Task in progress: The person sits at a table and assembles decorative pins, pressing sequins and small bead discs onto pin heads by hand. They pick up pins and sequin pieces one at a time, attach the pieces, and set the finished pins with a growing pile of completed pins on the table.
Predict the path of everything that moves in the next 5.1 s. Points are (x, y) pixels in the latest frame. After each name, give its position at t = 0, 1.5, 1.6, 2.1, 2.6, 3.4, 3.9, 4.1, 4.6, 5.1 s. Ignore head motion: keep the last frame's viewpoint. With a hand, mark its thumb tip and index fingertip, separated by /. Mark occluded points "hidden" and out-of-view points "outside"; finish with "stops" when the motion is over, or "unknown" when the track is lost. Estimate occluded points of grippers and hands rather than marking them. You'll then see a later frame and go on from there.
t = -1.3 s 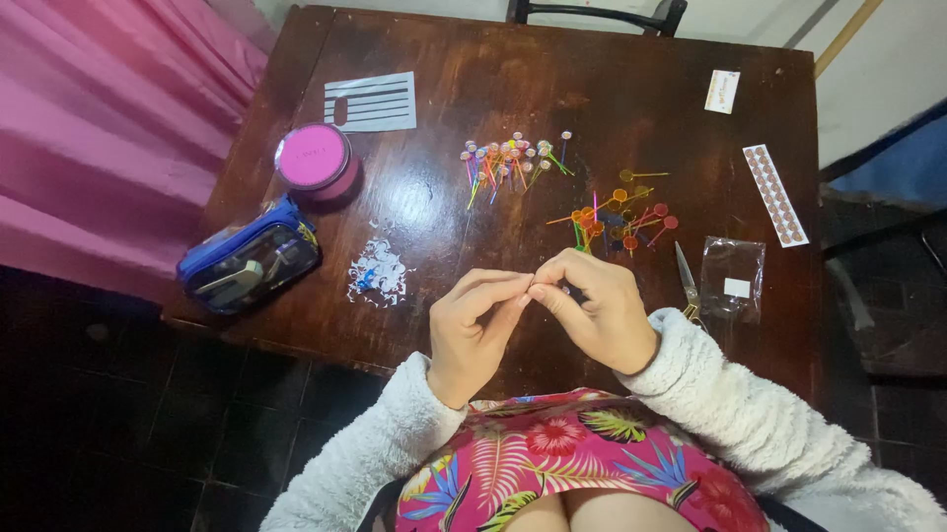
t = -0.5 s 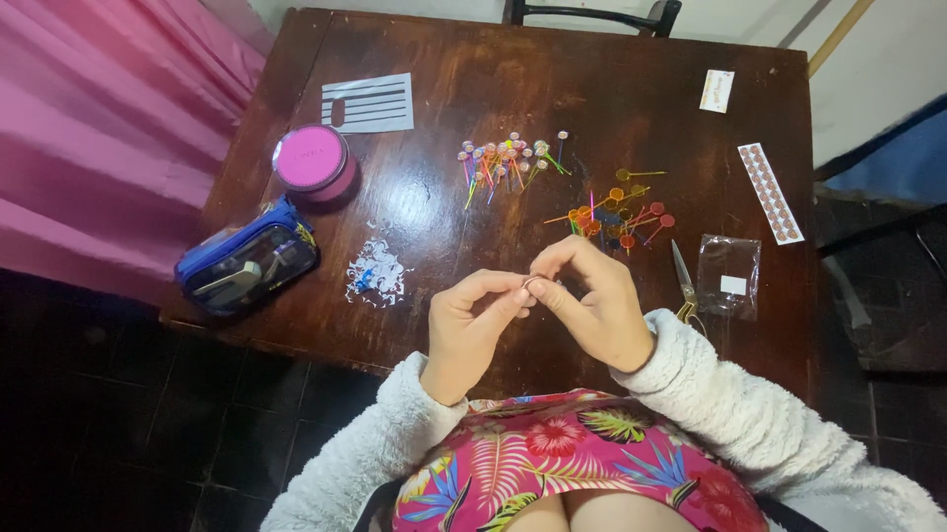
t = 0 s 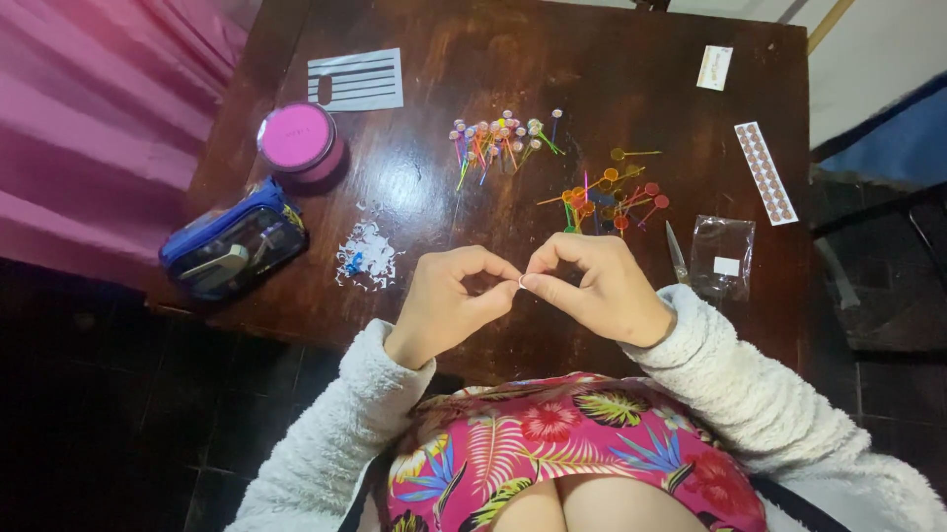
round printed sticker disc: (521, 282) (526, 311) (526, 309) (525, 264) (531, 268) (528, 268) (527, 275) (525, 279) (524, 291) (523, 295)
left hand: (511, 287)/(512, 280) (518, 312)/(521, 317) (517, 310)/(522, 316) (520, 285)/(515, 265) (524, 285)/(522, 266) (517, 286)/(518, 271) (517, 285)/(520, 278) (516, 290)/(515, 276) (512, 298)/(513, 291) (513, 305)/(515, 302)
right hand: (531, 284)/(538, 275) (534, 311)/(534, 306) (534, 309)/(534, 304) (528, 276)/(530, 276) (531, 285)/(533, 282) (534, 280)/(531, 285) (539, 277)/(544, 271) (537, 282)/(543, 273) (536, 295)/(539, 284) (533, 298)/(534, 288)

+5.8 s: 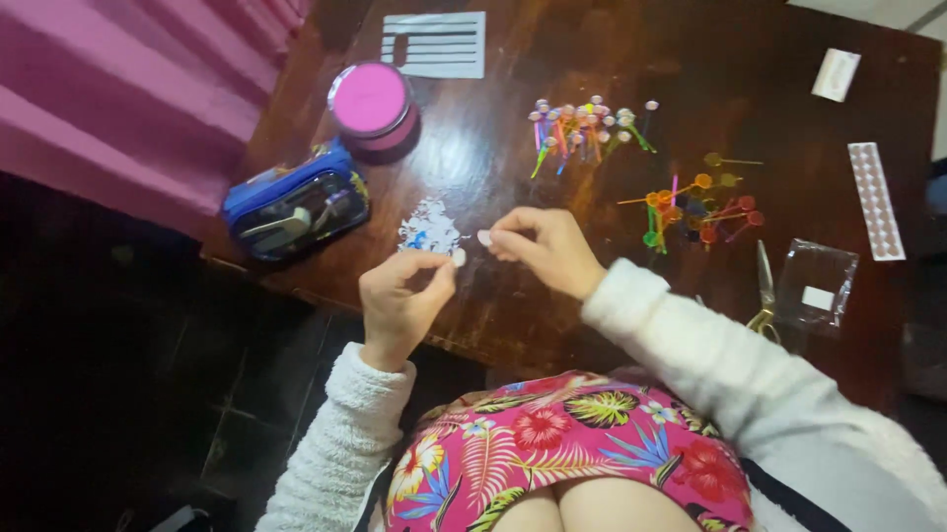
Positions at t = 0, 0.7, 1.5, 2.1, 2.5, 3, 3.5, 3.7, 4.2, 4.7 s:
round printed sticker disc: (459, 257) (503, 273) (791, 260) (760, 229) (655, 206) (621, 245) stops
yellow plastic pin: hidden hidden hidden (663, 210) (639, 240) (600, 248) (614, 256) stops
white round sticker backing: (484, 236) (444, 254) (406, 271) stops
left hand: (449, 265)/(447, 260) (480, 279)/(496, 270) (637, 222)/(628, 211) (642, 229)/(643, 224) (613, 288)/(617, 274) (590, 277)/(592, 260) (603, 283)/(606, 263) stops
right hand: (494, 237)/(492, 239) (515, 272)/(510, 278) (802, 283)/(798, 275) (769, 243)/(771, 238) (656, 236)/(670, 216) (639, 253)/(640, 257) (633, 254)/(640, 252) (632, 253)/(639, 251) (632, 254)/(646, 252) (633, 249)/(651, 253)

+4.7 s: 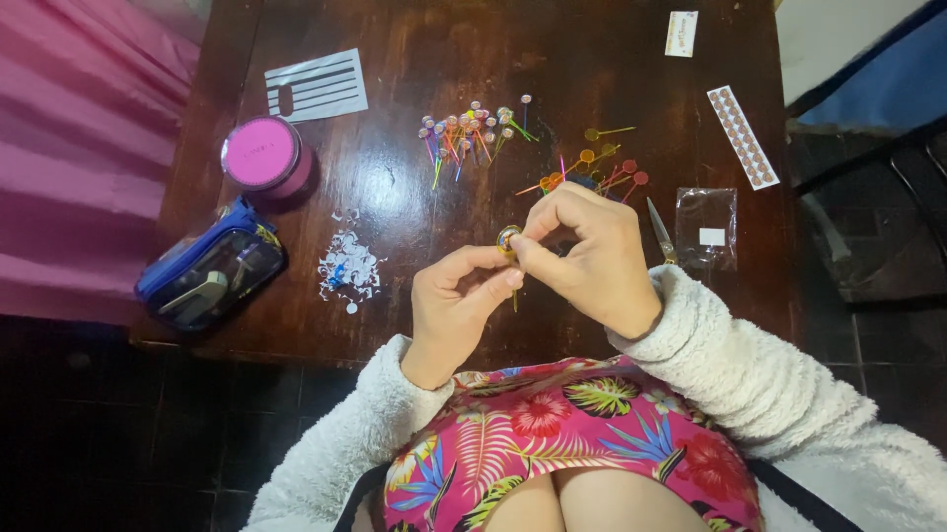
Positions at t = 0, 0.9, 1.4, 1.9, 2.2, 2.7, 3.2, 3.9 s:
yellow plastic pin: (511, 250) (508, 255) (498, 228) (458, 179) (449, 163) stops
round printed sticker disc: hidden hidden hidden hidden hidden (552, 282) (515, 257) (519, 277)
left hand: (513, 278)/(513, 263) (509, 282)/(511, 269) (493, 251)/(493, 238) (458, 186)/(448, 183) (467, 200)/(463, 192) (477, 291)/(472, 282) (510, 258)/(504, 250) (512, 294)/(513, 263)
right hand: (517, 239)/(534, 239) (521, 255)/(521, 247) (543, 261)/(553, 234) (601, 307)/(603, 299) (556, 275)/(560, 266) (554, 281)/(558, 277) (523, 258)/(527, 255) (530, 284)/(521, 279)

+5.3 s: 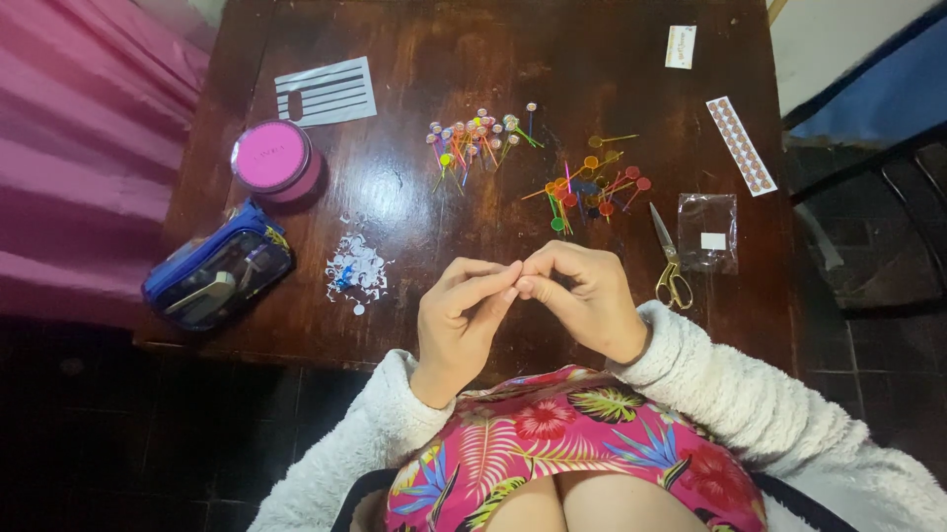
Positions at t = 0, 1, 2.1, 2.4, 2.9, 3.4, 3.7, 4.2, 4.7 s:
round printed sticker disc: (519, 276) (512, 280) (507, 300) (490, 303) (394, 297) (298, 374) (387, 335) (573, 225) (662, 221)
white round sticker backing: hidden hidden hidden hidden (404, 279) (354, 277) hidden hidden hidden
left hand: (511, 289)/(515, 265) (499, 283)/(501, 272) (494, 303)/(498, 303) (482, 308)/(487, 309) (389, 309)/(387, 305) (290, 372)/(379, 401) (392, 341)/(442, 394) (545, 251)/(544, 313) (552, 205)/(534, 202)
right hand: (521, 285)/(525, 281) (524, 277)/(526, 268) (516, 301)/(516, 290) (497, 307)/(494, 297) (415, 281)/(414, 279) (363, 274)/(369, 263) (417, 322)/(410, 315) (592, 227)/(592, 224) (674, 233)/(678, 229)

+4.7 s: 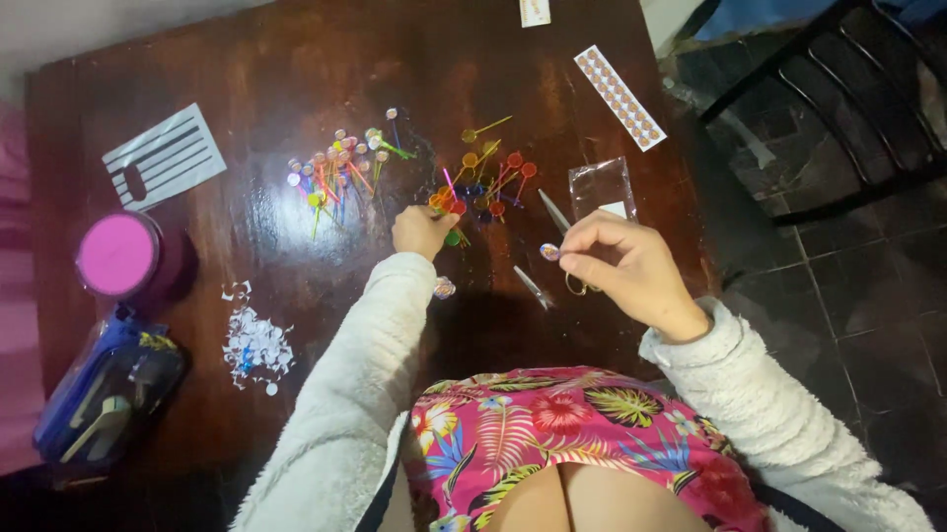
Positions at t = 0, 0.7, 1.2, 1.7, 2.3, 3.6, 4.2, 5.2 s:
round printed sticker disc: (550, 253) (528, 250) (411, 362) (364, 415) (371, 401) (381, 403) (371, 417) (397, 385)
yellow plastic pin: hidden (455, 268) (405, 350) (378, 401) (383, 404) (391, 403) (378, 426) (400, 394)
left hand: (457, 216)/(438, 216) (454, 250)/(457, 245) (429, 339)/(428, 316) (417, 365)/(415, 342) (423, 365)/(418, 344) (426, 371)/(422, 352) (421, 374)/(420, 351) (433, 364)/(428, 348)
right hand: (566, 263)/(569, 258) (536, 252)/(542, 251) (453, 318)/(454, 314) (419, 340)/(419, 339) (419, 336)/(427, 336) (424, 336)/(433, 335) (421, 342)/(450, 324) (413, 346)/(426, 327)

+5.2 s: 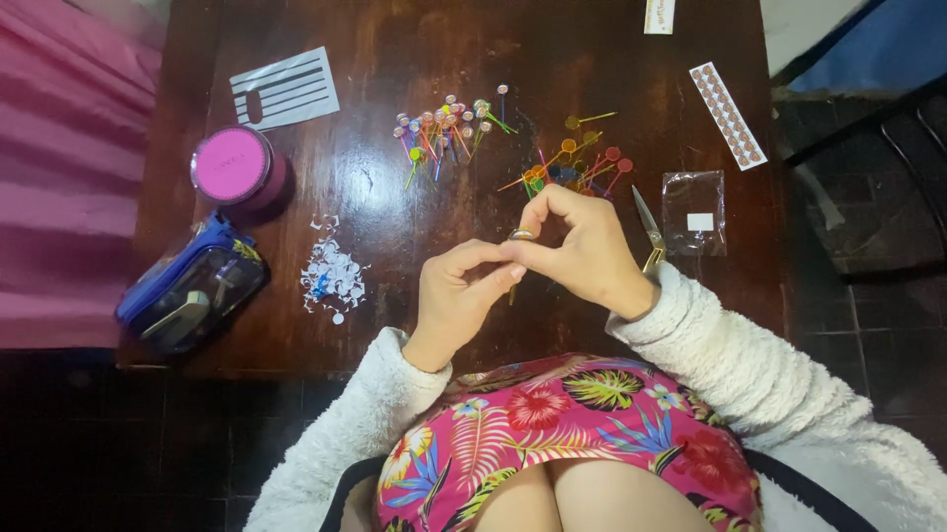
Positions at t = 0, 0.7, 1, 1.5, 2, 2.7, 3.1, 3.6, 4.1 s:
round printed sticker disc: (521, 235) (425, 145) (438, 140) stops
yellow plastic pin: (519, 245) (426, 151) (440, 149) stops
round printed sticker disc: hidden hidden hidden (533, 260) (524, 249) (494, 262) (473, 273) (485, 275) (487, 275)
left hand: (518, 272)/(516, 257) (431, 163)/(424, 162) (502, 227)/(499, 216) (535, 261)/(529, 259) (519, 253)/(516, 251) (490, 275)/(492, 266) (464, 280)/(462, 272) (484, 297)/(478, 266) (482, 288)/(482, 268)
right hand: (511, 244)/(526, 230) (620, 287)/(622, 278) (609, 279)/(618, 269) (592, 285)/(601, 273) (595, 289)/(603, 277) (501, 259)/(505, 254) (490, 283)/(488, 279) (494, 279)/(490, 274) (494, 277)/(496, 276)

